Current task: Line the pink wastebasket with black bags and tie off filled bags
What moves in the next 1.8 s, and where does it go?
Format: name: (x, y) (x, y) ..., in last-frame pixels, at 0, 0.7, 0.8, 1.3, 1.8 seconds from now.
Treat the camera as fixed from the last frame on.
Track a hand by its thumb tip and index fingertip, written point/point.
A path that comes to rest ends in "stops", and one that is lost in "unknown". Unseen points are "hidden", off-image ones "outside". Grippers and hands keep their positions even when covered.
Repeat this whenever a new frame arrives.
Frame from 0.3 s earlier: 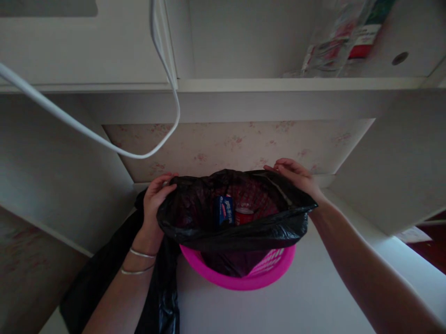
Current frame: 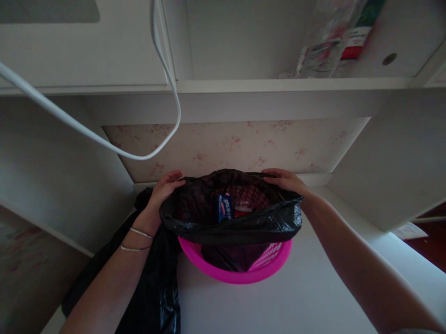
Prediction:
filled black trash bag: (232, 216) (238, 219) (239, 226) (237, 227) (229, 211)
right hand: (262, 177)/(261, 171) (300, 172)/(300, 164) (323, 187)/(312, 170) (289, 221)/(284, 206) (237, 177)/(231, 174)

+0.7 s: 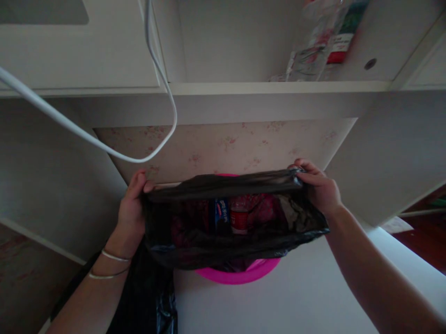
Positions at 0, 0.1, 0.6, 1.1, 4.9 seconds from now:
filled black trash bag: (233, 221) (235, 228) (232, 228) (224, 213) (256, 310)
right hand: (292, 172)/(292, 165) (314, 187)/(304, 171) (284, 221)/(278, 207) (231, 179)/(226, 176) (252, 278)/(238, 274)

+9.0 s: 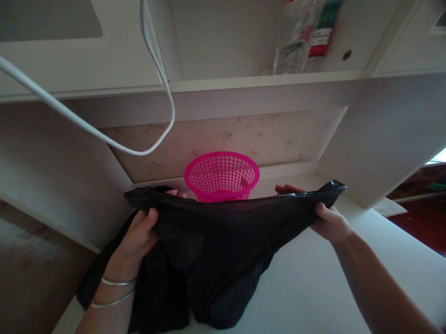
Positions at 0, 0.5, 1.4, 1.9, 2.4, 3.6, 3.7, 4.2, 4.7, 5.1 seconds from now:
filled black trash bag: (226, 252) (232, 274) (238, 267) (238, 270) (239, 272) (231, 273) (232, 274) (234, 275) (236, 277) (233, 279)
left hand: (156, 207)/(171, 195) (212, 208)/(212, 218) (237, 227)/(223, 225) (231, 225)/(227, 214) (230, 225)/(233, 225) (257, 276)/(263, 266) (255, 281)/(257, 272) (244, 244)/(238, 247) (245, 245)/(238, 248) (243, 241)/(239, 243)
right hand: (315, 204)/(284, 188) (266, 211)/(264, 226) (243, 238)/(239, 233) (254, 231)/(246, 227) (265, 227)/(256, 217) (241, 216)/(237, 226) (244, 211)/(240, 223) (254, 217)/(250, 223) (245, 238)/(251, 232) (246, 253)/(242, 234)

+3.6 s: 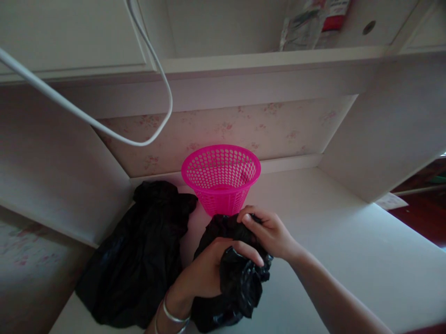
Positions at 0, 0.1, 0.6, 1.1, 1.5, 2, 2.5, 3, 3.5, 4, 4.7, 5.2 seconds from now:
left hand: (258, 278)/(265, 267) (255, 283)/(258, 273) (244, 243)/(238, 246) (245, 244)/(238, 247) (242, 239)/(239, 241) (230, 226)/(234, 236) (242, 240)/(238, 256) (242, 238)/(239, 239) (220, 230)/(226, 225) (244, 254)/(257, 246) (228, 268)/(255, 255) (243, 272)/(264, 262)
right hand: (241, 214)/(237, 224) (244, 209)/(240, 220) (255, 216)/(250, 221) (245, 238)/(251, 230) (246, 252)/(242, 232) (247, 243)/(248, 247) (264, 211)/(266, 213) (260, 265)/(248, 262) (242, 269)/(244, 267) (248, 250)/(240, 240) (257, 251)/(242, 229) (255, 244)/(253, 248)

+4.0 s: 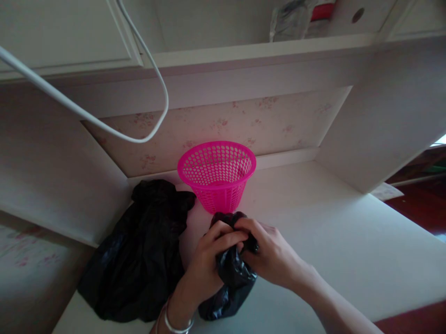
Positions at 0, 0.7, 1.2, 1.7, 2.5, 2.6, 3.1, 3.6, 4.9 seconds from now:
filled black trash bag: (229, 271) (225, 263) (226, 263) (227, 263) (232, 261) (232, 261) (230, 261) (232, 263) (228, 257)
left hand: (240, 246)/(251, 238) (224, 261)/(250, 247) (238, 264)/(259, 253) (241, 265)/(259, 256) (262, 274)/(271, 273) (263, 278)/(272, 279) (252, 271)/(266, 263) (255, 281)/(272, 275) (248, 292)/(257, 278)
right hand: (243, 243)/(235, 234) (253, 243)/(237, 223) (251, 237)/(249, 241) (257, 243)/(242, 219) (265, 244)/(270, 261) (264, 247)/(269, 263) (254, 258)/(252, 256) (256, 249)/(235, 239) (247, 203)/(244, 208)

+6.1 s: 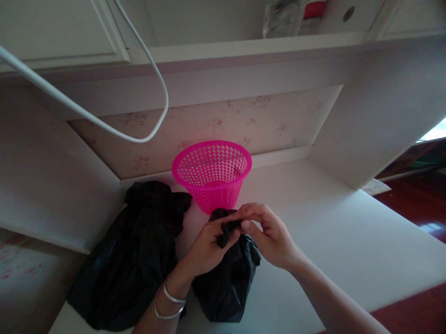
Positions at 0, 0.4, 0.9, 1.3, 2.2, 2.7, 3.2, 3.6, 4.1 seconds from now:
filled black trash bag: (226, 271) (225, 271) (226, 271) (233, 270) (309, 196) (299, 192) stops
left hand: (240, 230)/(250, 229) (237, 222)/(246, 216) (241, 220)/(251, 219) (253, 248)/(256, 227) (238, 266)/(243, 266) (235, 265)/(239, 268) (231, 273)/(235, 273) (137, 244)/(133, 236) (134, 266)/(132, 261)
right hand: (244, 224)/(242, 220) (224, 264)/(218, 233) (232, 247)/(224, 236) (257, 248)/(241, 242) (320, 176)/(312, 172) (295, 169)/(297, 167) (301, 182)/(314, 163) (272, 224)/(270, 222) (197, 258)/(196, 241)

